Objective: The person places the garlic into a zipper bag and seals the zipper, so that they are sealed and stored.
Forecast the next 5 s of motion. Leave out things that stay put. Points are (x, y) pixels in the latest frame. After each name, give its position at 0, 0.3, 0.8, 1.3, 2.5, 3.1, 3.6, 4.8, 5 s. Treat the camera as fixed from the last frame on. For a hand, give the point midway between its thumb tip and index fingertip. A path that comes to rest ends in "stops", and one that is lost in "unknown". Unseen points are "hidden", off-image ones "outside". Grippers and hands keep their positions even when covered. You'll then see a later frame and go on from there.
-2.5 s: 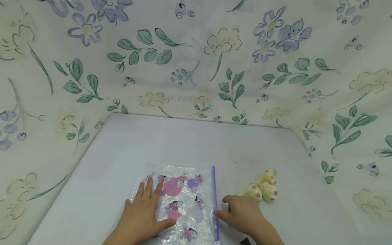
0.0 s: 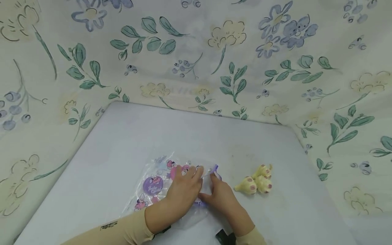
garlic bulb with purple spots: (247, 185) (247, 185) (247, 185) (247, 185) (244, 183) (240, 183) (233, 182) (220, 182) (220, 182)
left hand: (184, 185) (174, 186) (175, 201) (179, 205) stops
right hand: (196, 183) (195, 189) (195, 184) (204, 183) (232, 182) (227, 180) (220, 179) (207, 178) (207, 178)

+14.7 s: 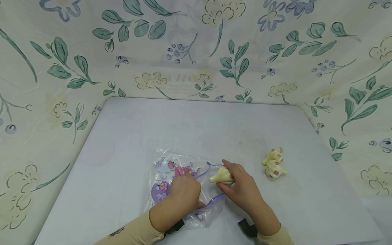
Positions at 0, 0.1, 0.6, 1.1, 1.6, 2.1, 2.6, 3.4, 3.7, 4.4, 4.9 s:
garlic bulb with purple spots: (223, 176) (223, 176) (222, 175) (215, 180) (213, 173) (214, 166) stops
garlic bulb with purple spots: (274, 170) (274, 170) (274, 170) (274, 170) (274, 170) (274, 170) (274, 170) (276, 166) (277, 166) (269, 158) (249, 166)
right hand: (210, 172) (210, 172) (208, 172) (203, 178) (202, 174) (205, 173) (212, 168) (266, 165) (266, 165) (257, 158) (238, 164)

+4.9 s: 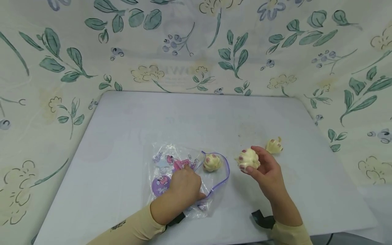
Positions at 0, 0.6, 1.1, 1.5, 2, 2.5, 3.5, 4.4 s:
garlic bulb with purple spots: (248, 159) (238, 162) (239, 167) (243, 169) (236, 164) (232, 167) (225, 169) (211, 175)
right hand: (237, 158) (226, 159) (226, 163) (234, 159) (229, 157) (220, 169) (216, 171) (207, 176)

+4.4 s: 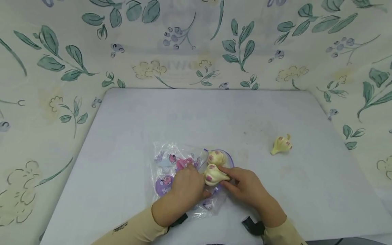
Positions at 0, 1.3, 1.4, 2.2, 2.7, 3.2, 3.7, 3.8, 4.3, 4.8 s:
garlic bulb with purple spots: (214, 175) (207, 168) (207, 168) (209, 171) stops
garlic bulb with purple spots: (282, 144) (282, 144) (282, 144) (282, 144) (276, 144) (273, 152) (273, 152) (274, 151) (277, 148) (282, 147)
right hand: (210, 176) (204, 179) (202, 180) (275, 145) (264, 146) (263, 146) (261, 143) (263, 142) (265, 143) (274, 139)

